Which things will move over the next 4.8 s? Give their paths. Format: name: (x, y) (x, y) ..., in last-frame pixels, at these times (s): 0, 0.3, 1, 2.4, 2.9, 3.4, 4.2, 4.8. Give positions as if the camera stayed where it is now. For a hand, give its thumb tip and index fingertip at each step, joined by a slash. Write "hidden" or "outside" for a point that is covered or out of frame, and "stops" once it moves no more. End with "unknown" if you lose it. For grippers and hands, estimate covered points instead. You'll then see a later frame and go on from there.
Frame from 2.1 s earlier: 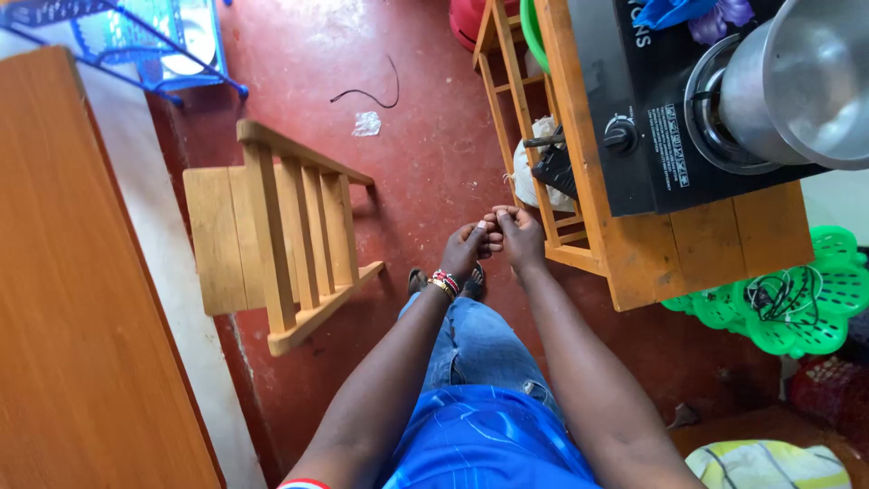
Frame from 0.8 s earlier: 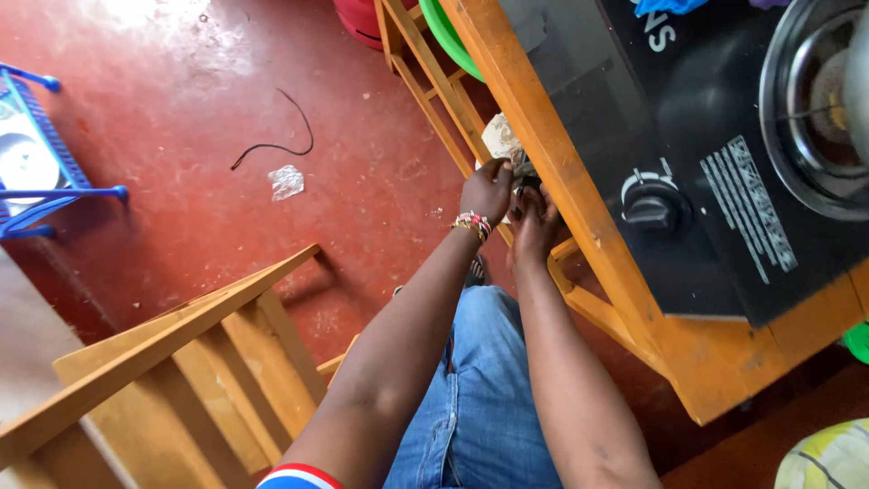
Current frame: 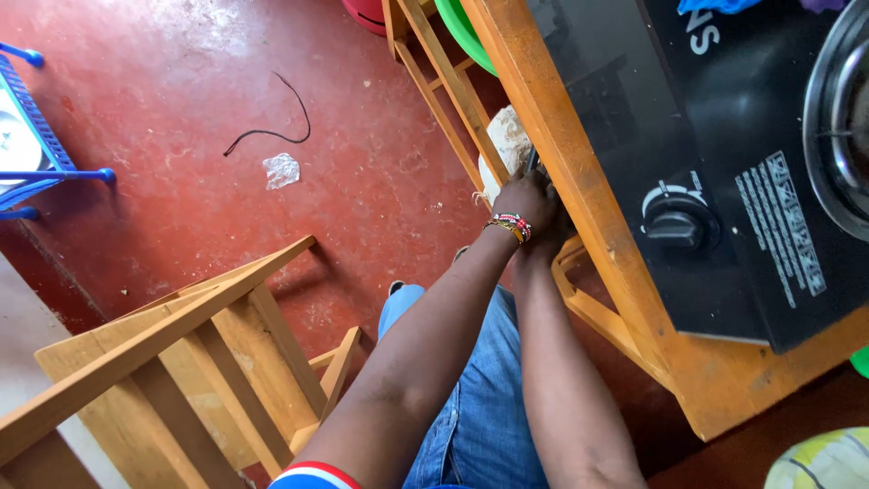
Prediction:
claw hammer: (534, 170) (538, 195) (411, 279) outside outside outside outside outside
left hand: (551, 184)/(539, 182) (532, 211)/(526, 210) (430, 318)/(445, 303) outside outside outside outside outside
right hand: (555, 203)/(542, 181) (538, 228)/(524, 211) (430, 369)/(442, 324) outside outside outside outside outside

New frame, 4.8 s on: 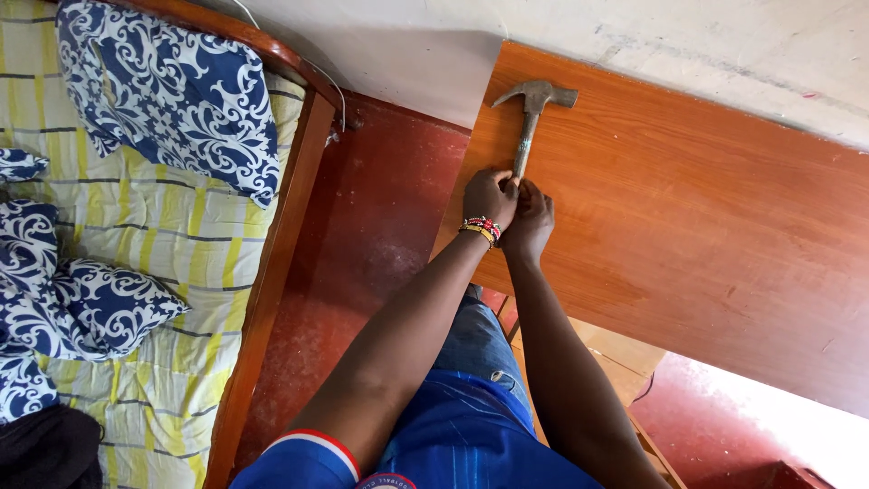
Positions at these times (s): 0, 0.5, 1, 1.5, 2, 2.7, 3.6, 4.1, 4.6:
claw hammer: (524, 147) (513, 161) stops
left hand: (516, 178)/(510, 175) (543, 172)/(542, 169) (590, 352)/(594, 346) outside outside outside outside outside outside
right hand: (513, 193)/(526, 181) (562, 177)/(555, 173) (606, 369)/(604, 360) outside outside outside outside outside outside

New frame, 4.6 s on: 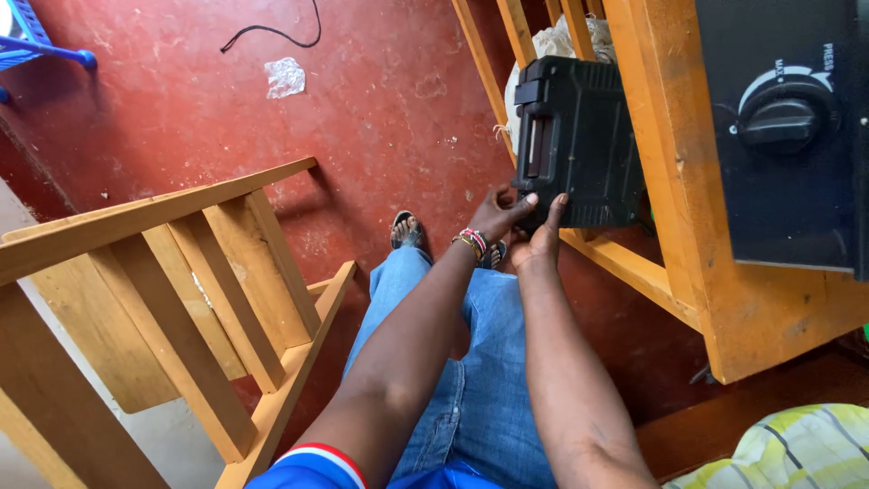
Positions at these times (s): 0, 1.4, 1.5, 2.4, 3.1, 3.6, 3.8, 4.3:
black plastic tool case: (580, 143) outside outside outside outside outside outside outside
left hand: (532, 199)/(506, 187) outside outside outside outside outside outside outside
right hand: (567, 199)/(539, 191) outside outside outside outside outside outside outside

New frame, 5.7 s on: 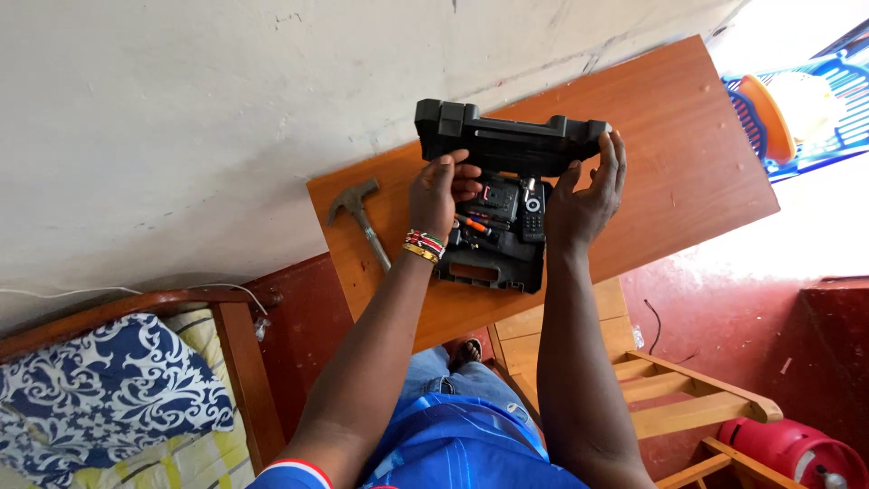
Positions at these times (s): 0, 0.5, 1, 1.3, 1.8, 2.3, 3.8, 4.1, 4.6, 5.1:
short black remote with a white ring button: (532, 211) (532, 211) (532, 211) (532, 211) (532, 201) (530, 216) (496, 263) (468, 257) (432, 247) (445, 243)
left hand: (448, 157)/(466, 154) (454, 126)/(468, 122) (444, 125)/(456, 121) (464, 143)/(477, 143) (513, 208)/(512, 207) (487, 208)/(497, 209) (493, 269)/(490, 275) (470, 261)/(466, 267) (422, 239)/(425, 256) (439, 242)/(446, 244)
right hand: (576, 165)/(604, 131) (574, 123)/(606, 77) (556, 103)/(564, 67) (556, 128)/(561, 106) (531, 207)/(544, 196) (526, 222)/(545, 205) (506, 273)/(499, 269) (471, 269)/(471, 263) (439, 259)/(442, 252) (454, 258)/(457, 253)

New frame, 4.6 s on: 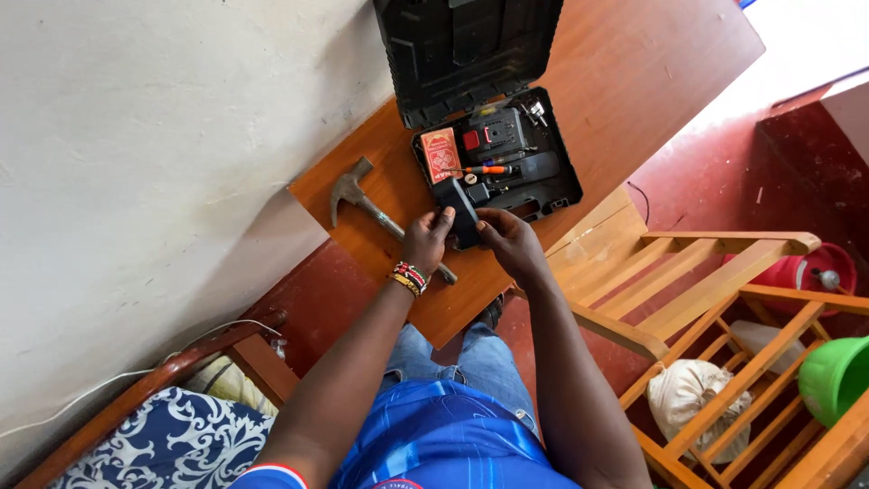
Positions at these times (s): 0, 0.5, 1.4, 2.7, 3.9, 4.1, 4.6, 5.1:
short black remote with a white ring button: (458, 212) (472, 202) (474, 184) (474, 194) (510, 216) (532, 227) (634, 315) outside
long black remote with many buttons: (531, 168) (531, 168) (515, 177) (542, 177) (535, 217) (560, 230) (658, 324) outside
left hand: (451, 208)/(456, 224) (473, 204)/(475, 204) (494, 182)/(494, 177) (457, 171)/(489, 186) (500, 190)/(529, 201) (521, 198)/(545, 207) (638, 283)/(638, 317) (759, 474)/outside
right hand: (479, 223)/(475, 214) (494, 216)/(491, 210) (523, 193)/(520, 153) (560, 166)/(550, 153) (546, 215)/(541, 198) (580, 234)/(565, 219) (684, 329)/(667, 321) outside

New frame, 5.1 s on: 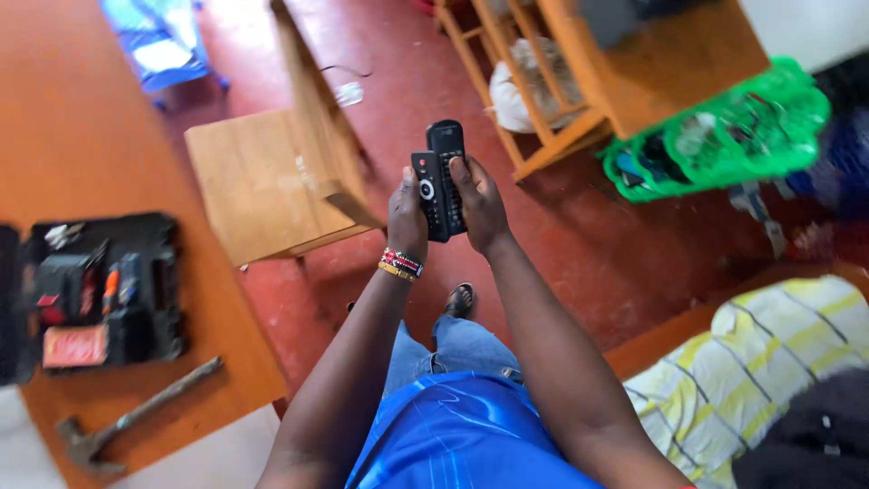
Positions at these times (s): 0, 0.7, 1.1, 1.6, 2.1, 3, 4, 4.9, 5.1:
short black remote with a white ring button: (429, 196) (654, 203) (765, 222) (812, 199) (791, 156) (746, 117) (746, 117) hidden hidden
long black remote with many buttons: (449, 174) (698, 174) (809, 191) outside (847, 120) (791, 95) hidden hidden hidden
left hand: (405, 168)/(437, 172) (688, 171)/(684, 177) (797, 212)/(785, 191) (848, 186)/(835, 172) (824, 142)/(809, 129) (803, 122)/(786, 125) (652, 177)/(654, 175) (316, 323)/(317, 304) (243, 328)/(246, 309)
right hand: (455, 161)/(441, 162) (706, 178)/(687, 180) (838, 196)/(807, 194) outside (864, 123)/(839, 134) (796, 120)/(784, 126) (679, 144)/(665, 148) (304, 294)/(302, 297) (223, 295)/(225, 299)

